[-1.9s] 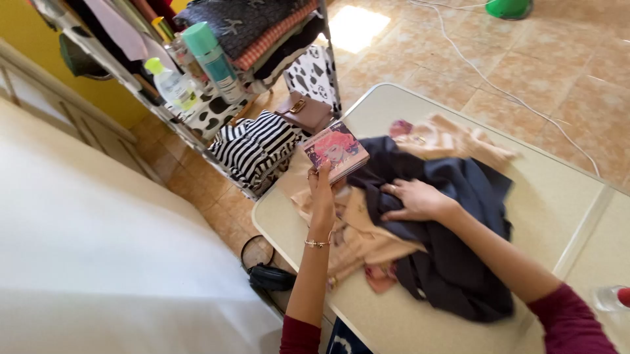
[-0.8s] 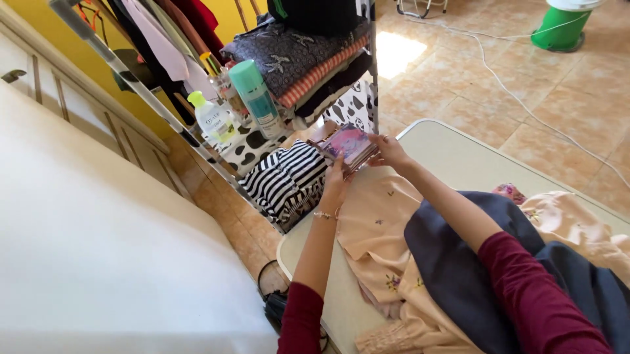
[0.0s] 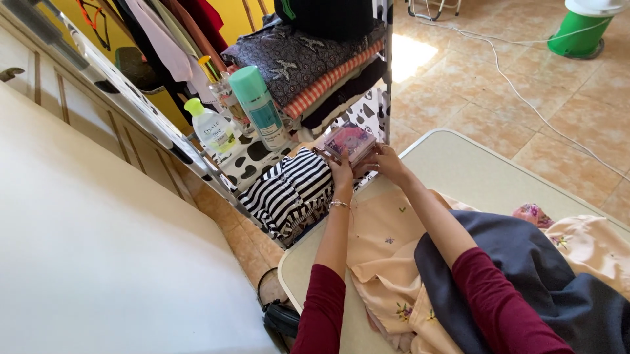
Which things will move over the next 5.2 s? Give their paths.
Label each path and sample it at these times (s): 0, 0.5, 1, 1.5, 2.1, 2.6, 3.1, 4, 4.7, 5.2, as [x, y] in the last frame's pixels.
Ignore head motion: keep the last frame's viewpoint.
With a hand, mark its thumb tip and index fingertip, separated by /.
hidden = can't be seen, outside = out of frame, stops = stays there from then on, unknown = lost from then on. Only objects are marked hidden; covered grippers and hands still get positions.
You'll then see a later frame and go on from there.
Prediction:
pink illustrated makeup palette stack: [349, 145] [350, 148] [353, 145] [347, 150] [329, 155] stops
small clear bottle with red cap: hidden hidden hidden hidden hidden outside outside [306, 208] [194, 167] [202, 164]
left hand: [346, 149]/[333, 151] [343, 149]/[342, 156] [350, 152]/[326, 147] [343, 155]/[322, 155] [552, 202]/[538, 163] outside outside [318, 223]/[298, 203] [215, 200]/[174, 174] [218, 193]/[179, 168]
right hand: [369, 154]/[363, 146] [367, 158]/[362, 147] [370, 155]/[375, 133] [372, 157]/[372, 140] [548, 190]/[540, 173] outside outside [314, 223]/[315, 192] [195, 178]/[199, 155] [204, 176]/[211, 148]

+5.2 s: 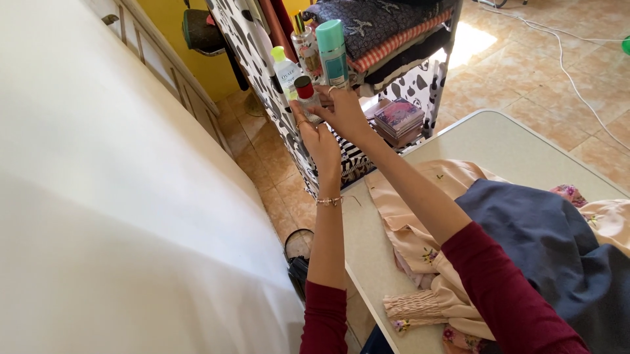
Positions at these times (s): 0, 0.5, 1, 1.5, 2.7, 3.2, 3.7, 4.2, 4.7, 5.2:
dark navy garment: [537, 256] [537, 256] [537, 256] [565, 330] outside outside outside outside stops
peach blouse with small flowers: [428, 236] [428, 236] [428, 236] [428, 236] [428, 236] [483, 216] [531, 201] outside outside outside
left hand: [319, 125]/[289, 99] [324, 121]/[294, 96] [400, 126]/[392, 96] [617, 282]/[598, 240] outside [566, 212]/[552, 176] [582, 119]/[564, 121] outside outside outside
right hand: [308, 109]/[314, 86] [319, 109]/[323, 90] [424, 135]/[417, 122] outside outside outside [559, 293]/[565, 279] [618, 297]/[616, 281] outside outside

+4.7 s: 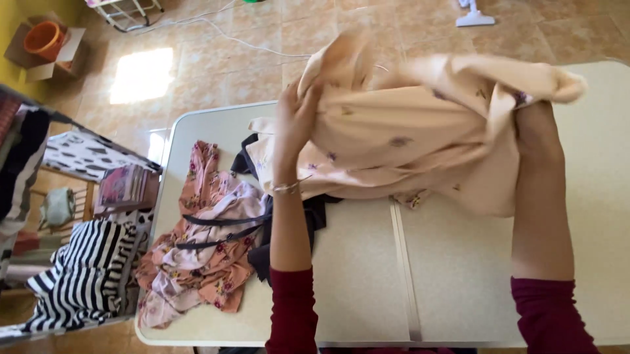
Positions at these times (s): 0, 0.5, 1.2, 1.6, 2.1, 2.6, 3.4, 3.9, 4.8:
dark navy garment: [281, 221] [281, 221] [287, 196] [279, 195] [257, 181] [257, 181] [248, 185] [218, 182] [209, 186]
peach blouse with small flowers: [413, 138] [400, 164] [437, 162] [425, 157] [407, 171] [404, 174] [415, 164] [408, 173] [410, 163]
left hand: [318, 84]/[319, 77] [345, 152]/[341, 149] [281, 158]/[279, 146] [296, 161]/[301, 152] [346, 154]/[336, 136] [365, 155]/[349, 149] [274, 170]/[265, 150] [235, 178]/[173, 170] [298, 175]/[286, 152]
right hand: [480, 120]/[476, 113] [478, 142]/[502, 116] [560, 111]/[547, 107] [405, 183]/[411, 152] [383, 201]/[385, 182] [381, 200]/[399, 177] [418, 166]/[438, 148] [402, 181]/[415, 161] [526, 102]/[518, 108]

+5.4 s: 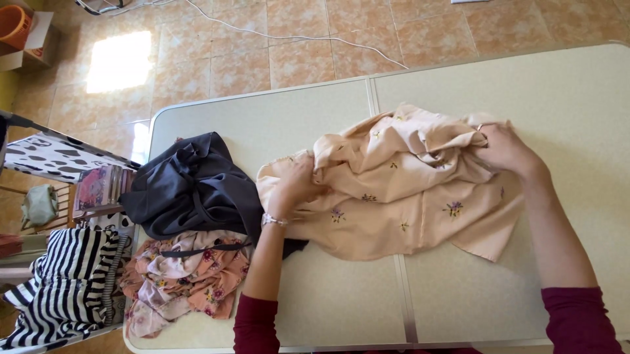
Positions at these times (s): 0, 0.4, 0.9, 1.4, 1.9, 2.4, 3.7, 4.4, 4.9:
peach blouse with small flowers: [399, 182] [403, 138] [391, 168] [385, 169] [380, 172] [380, 166] [379, 179] [378, 182] [404, 155]
left hand: [335, 187]/[311, 149] [273, 116]/[277, 111] [376, 183]/[374, 139] [353, 146]/[355, 132] [328, 148]/[331, 134] [319, 137]/[324, 111] [296, 166]/[305, 166] [304, 126]/[279, 128] [292, 146]/[291, 117]
right hand: [467, 146]/[466, 135] [507, 53]/[505, 36] [410, 183]/[403, 148] [410, 169]/[413, 151] [396, 163]/[391, 153] [371, 176]/[374, 137] [493, 112]/[485, 128] [411, 188]/[407, 175] [525, 69]/[517, 75]

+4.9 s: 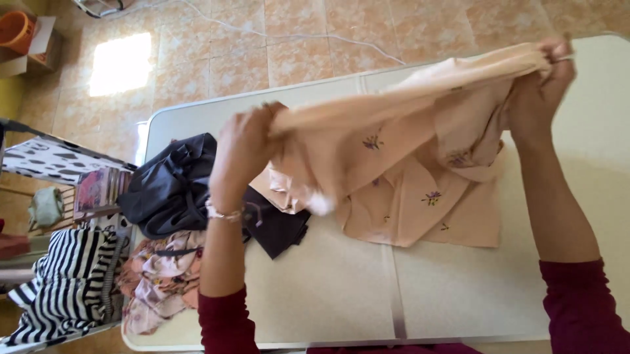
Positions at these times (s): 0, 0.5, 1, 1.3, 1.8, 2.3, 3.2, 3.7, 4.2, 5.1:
peach blouse with small flowers: [404, 148] [386, 178] [433, 140] [388, 144] [379, 154] [381, 168] [385, 158] [382, 154] [374, 158] [378, 151]
left hand: [292, 139]/[291, 110] [299, 157]/[295, 166] [294, 125]/[306, 104] [291, 90]/[260, 78] [307, 178]/[293, 179] [350, 149]/[343, 143] [377, 159]/[365, 160] [330, 133]/[335, 128] [365, 190]/[360, 166] [368, 182]/[356, 158]
right hand: [526, 60]/[518, 67] [450, 140]/[453, 137] [453, 76]/[461, 77] [431, 58]/[450, 44] [410, 158]/[424, 141] [448, 123]/[443, 137] [392, 188]/[391, 173] [398, 173]/[404, 172] [411, 171]/[399, 164] [374, 188]/[376, 171]

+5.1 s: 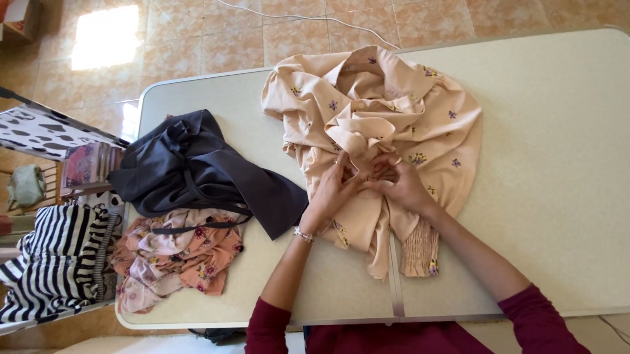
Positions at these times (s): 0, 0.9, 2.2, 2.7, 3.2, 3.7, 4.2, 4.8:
peach blouse with small flowers: [372, 146] [370, 147] [367, 125] stops
left hand: [361, 176]/[349, 152] [367, 188]/[361, 181] [338, 157]/[325, 157] [368, 171]/[360, 149] [354, 167]/[338, 133] [362, 169]/[354, 146] [358, 168]/[358, 159] [360, 169]/[360, 158]
right hand: [368, 184]/[370, 166] [423, 173]/[412, 175] [395, 146]/[388, 142] [374, 165]/[383, 158] [378, 160]/[383, 153] [367, 173]/[372, 166] [372, 170]/[378, 161] [373, 167]/[376, 158]

